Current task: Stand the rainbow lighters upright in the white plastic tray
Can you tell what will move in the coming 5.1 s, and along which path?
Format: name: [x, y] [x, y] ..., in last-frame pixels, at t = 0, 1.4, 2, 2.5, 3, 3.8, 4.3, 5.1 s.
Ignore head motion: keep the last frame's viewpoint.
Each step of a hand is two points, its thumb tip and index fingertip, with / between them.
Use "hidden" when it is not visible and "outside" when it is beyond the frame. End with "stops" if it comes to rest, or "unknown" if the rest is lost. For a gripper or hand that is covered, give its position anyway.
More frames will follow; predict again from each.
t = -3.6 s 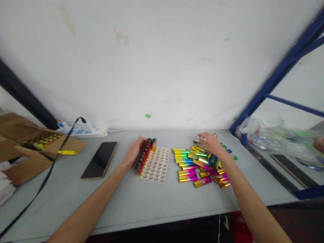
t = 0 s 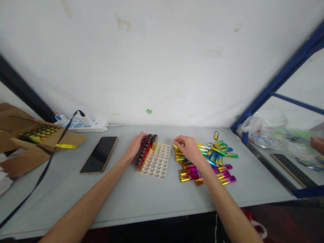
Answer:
gold metallic lighter: [204, 147] [198, 137] [166, 149] [168, 148] [168, 148] [155, 146] [154, 146] [154, 144]
right hand: [174, 142]/[173, 143] [198, 137]/[196, 140] [161, 143]/[164, 148] [167, 137]/[166, 154] [165, 139]/[167, 152] [155, 145]/[156, 146] [153, 151]/[157, 149] [210, 131]/[211, 132]

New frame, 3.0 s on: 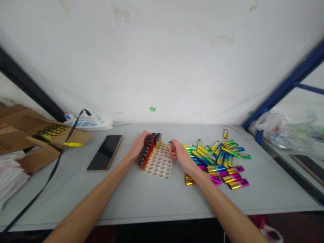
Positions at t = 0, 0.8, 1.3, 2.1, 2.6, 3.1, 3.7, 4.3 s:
gold metallic lighter: [172, 147] [158, 146] [158, 145] stops
gold metallic lighter: [225, 134] [225, 134] [225, 134] [224, 129] [184, 131] [175, 142] [172, 145] [159, 149]
right hand: [169, 137]/[171, 152] [158, 145]/[160, 145] [157, 150]/[161, 148] [219, 129]/[219, 130] [181, 127]/[182, 126] [171, 138]/[174, 151] [166, 143]/[172, 153] [159, 146]/[164, 153]

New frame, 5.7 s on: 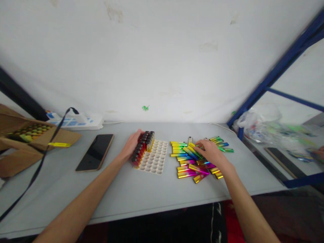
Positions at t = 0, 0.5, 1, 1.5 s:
gold metallic lighter: [198, 148] [197, 143] [185, 135] [157, 145]
right hand: [195, 147]/[194, 146] [195, 141]/[194, 142] [178, 134]/[178, 137] [152, 145]/[154, 152]

